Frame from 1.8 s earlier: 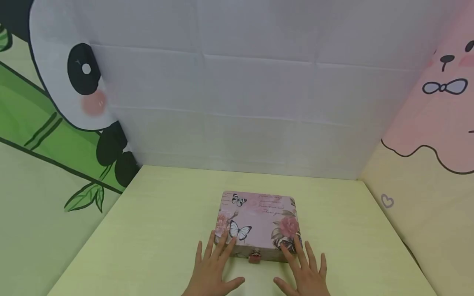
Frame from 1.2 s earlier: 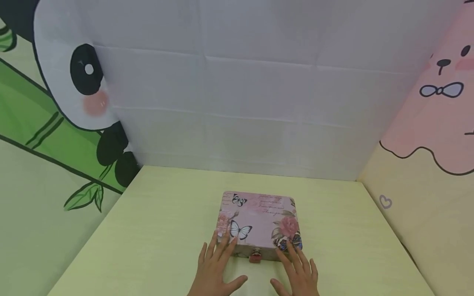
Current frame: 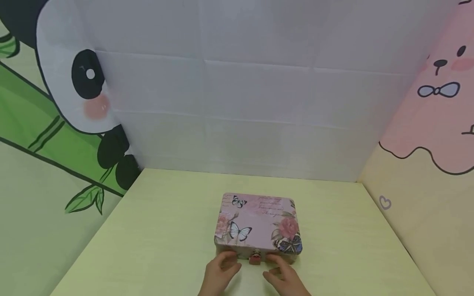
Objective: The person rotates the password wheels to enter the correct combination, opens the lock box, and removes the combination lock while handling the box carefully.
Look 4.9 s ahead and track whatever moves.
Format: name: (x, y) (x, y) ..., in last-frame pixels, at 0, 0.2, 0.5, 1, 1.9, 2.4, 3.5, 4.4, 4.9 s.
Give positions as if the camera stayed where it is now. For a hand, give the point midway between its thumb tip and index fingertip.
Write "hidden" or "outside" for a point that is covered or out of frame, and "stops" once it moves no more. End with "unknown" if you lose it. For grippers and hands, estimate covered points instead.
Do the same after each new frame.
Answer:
left hand: (233, 259) (236, 260) (240, 261) (243, 262) (244, 264) stops
right hand: (258, 262) (255, 263) (252, 263) (251, 264) (253, 266) (251, 268) stops

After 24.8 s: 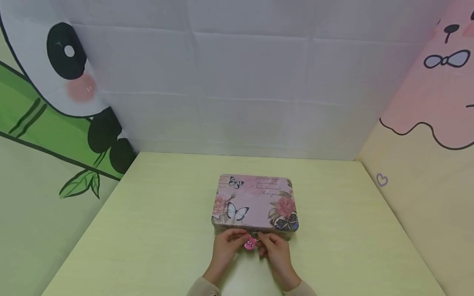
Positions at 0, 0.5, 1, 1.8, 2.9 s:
pink combination padlock: (250, 243) (253, 243) (258, 250) (281, 260) (299, 261)
left hand: (242, 233) (243, 235) (247, 242) (270, 255) (294, 260)
right hand: (251, 235) (254, 236) (258, 241) (275, 249) (291, 250)

